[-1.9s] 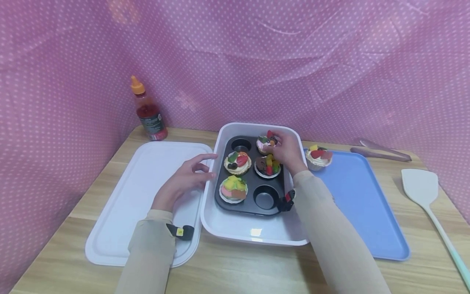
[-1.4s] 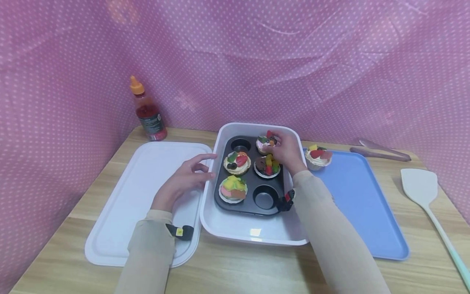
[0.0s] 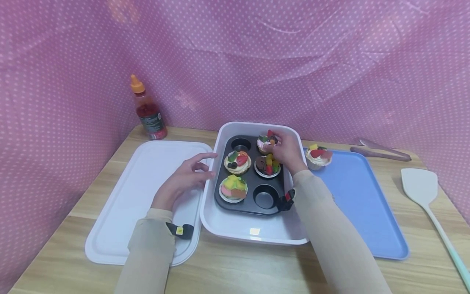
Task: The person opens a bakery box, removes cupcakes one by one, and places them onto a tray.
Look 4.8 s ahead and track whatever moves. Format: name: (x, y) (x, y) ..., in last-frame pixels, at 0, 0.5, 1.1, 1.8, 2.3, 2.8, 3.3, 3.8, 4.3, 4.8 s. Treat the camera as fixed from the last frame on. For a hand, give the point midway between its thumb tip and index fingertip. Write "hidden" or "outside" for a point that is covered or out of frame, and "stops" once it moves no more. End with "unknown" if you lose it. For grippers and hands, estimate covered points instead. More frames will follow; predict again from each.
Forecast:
pink-frosted fruit cupcake: (267, 143) (269, 139) (269, 137) (270, 132) (279, 124) (300, 127) (313, 132) (333, 131) (355, 133) (362, 137)
right hand: (263, 139) (267, 134) (266, 131) (267, 125) (278, 115) (299, 117) (312, 124) (333, 122) (355, 126) (363, 130)

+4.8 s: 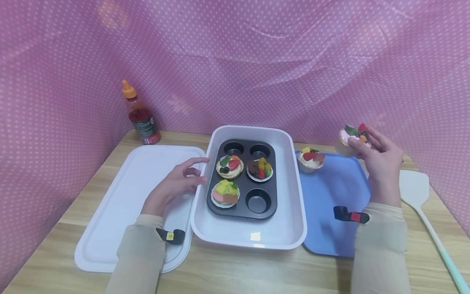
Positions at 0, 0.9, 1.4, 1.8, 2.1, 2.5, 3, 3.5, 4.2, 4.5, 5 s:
pink-frosted fruit cupcake: (352, 140) (350, 149) (351, 154) (348, 158) (348, 160) (348, 160) (346, 161) stops
right hand: (353, 132) (351, 143) (351, 149) (347, 153) stops

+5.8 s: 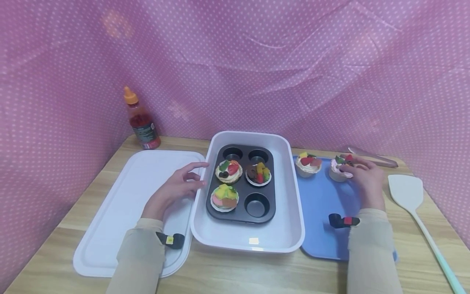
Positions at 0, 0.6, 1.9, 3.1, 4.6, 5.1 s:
right hand: (343, 161) (353, 155) (265, 129) (231, 149) (221, 167) (221, 168)

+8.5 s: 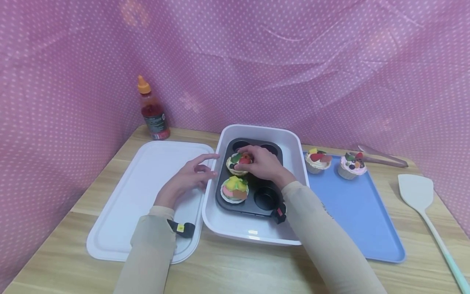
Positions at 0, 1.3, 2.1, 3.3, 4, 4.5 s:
cream-frosted cupcake with berries and a green leaf: (239, 163) (240, 163) (239, 162) (242, 160) (249, 162) (250, 163)
right hand: (233, 160) (234, 160) (235, 158) (238, 155) (245, 158) (246, 159)

